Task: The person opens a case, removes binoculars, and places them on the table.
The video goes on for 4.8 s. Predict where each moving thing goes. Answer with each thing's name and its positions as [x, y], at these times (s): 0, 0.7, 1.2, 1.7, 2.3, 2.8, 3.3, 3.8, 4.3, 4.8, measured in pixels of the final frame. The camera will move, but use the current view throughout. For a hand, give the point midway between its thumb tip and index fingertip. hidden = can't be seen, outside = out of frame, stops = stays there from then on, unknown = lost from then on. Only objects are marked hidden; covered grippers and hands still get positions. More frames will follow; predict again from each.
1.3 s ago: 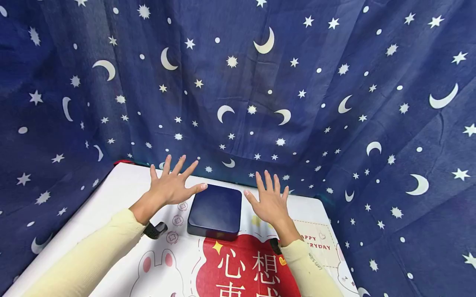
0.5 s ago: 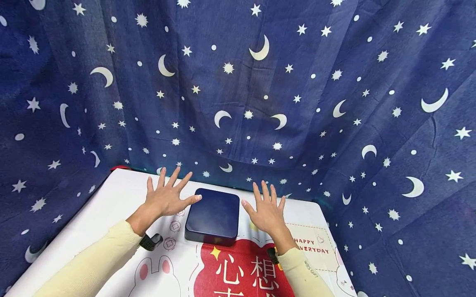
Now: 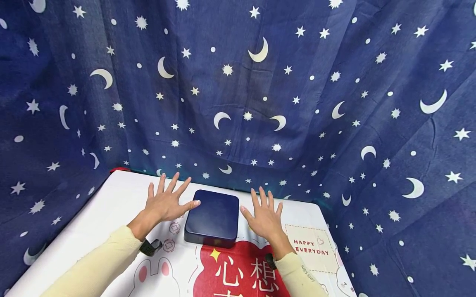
dark blue square case lid: [213, 214] [213, 214] [213, 214] [213, 214] [213, 214] [213, 216] [212, 215] [212, 211] [206, 208] [196, 206]
right hand: [249, 199] [246, 206] [244, 209] [241, 210] [241, 212] [237, 219] [236, 222] [236, 219] [230, 215] [220, 212]

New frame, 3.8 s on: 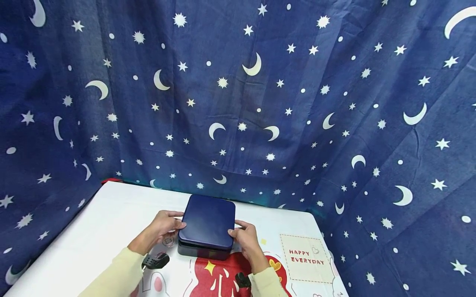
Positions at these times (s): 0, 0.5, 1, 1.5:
dark blue square case lid: [207, 220] [201, 218] [191, 216] [181, 215]
left hand: [185, 222] [177, 218] [166, 216] [155, 217]
right hand: [231, 228] [225, 224] [215, 222] [207, 222]

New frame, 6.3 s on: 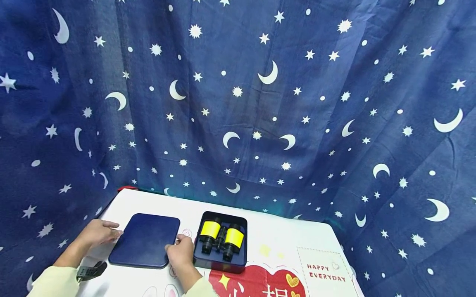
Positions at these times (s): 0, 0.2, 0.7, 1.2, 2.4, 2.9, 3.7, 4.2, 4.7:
left hand: [120, 232] [128, 226] [162, 221] [191, 223] [198, 238] stops
right hand: [171, 245] [173, 239] [198, 227] [225, 229] [221, 236] [219, 238] [218, 237] [218, 234] [219, 230]

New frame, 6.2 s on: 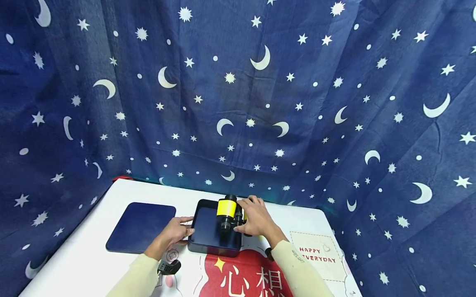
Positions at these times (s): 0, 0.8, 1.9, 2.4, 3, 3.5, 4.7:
yellow and black binoculars: [237, 214] [247, 216] [262, 218] [268, 216] [277, 218] [281, 218] [279, 226]
right hand: [237, 216] [247, 218] [263, 220] [269, 218] [277, 221] [281, 221] [279, 229]

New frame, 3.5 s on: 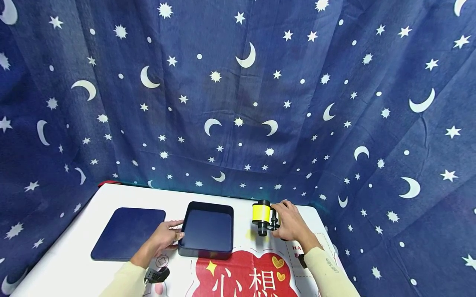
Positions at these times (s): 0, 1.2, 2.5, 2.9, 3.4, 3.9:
yellow and black binoculars: [272, 218] [270, 226] [269, 229] [268, 231] [265, 233] hidden
right hand: [273, 221] [271, 229] [270, 232] [269, 233] [267, 235] unknown

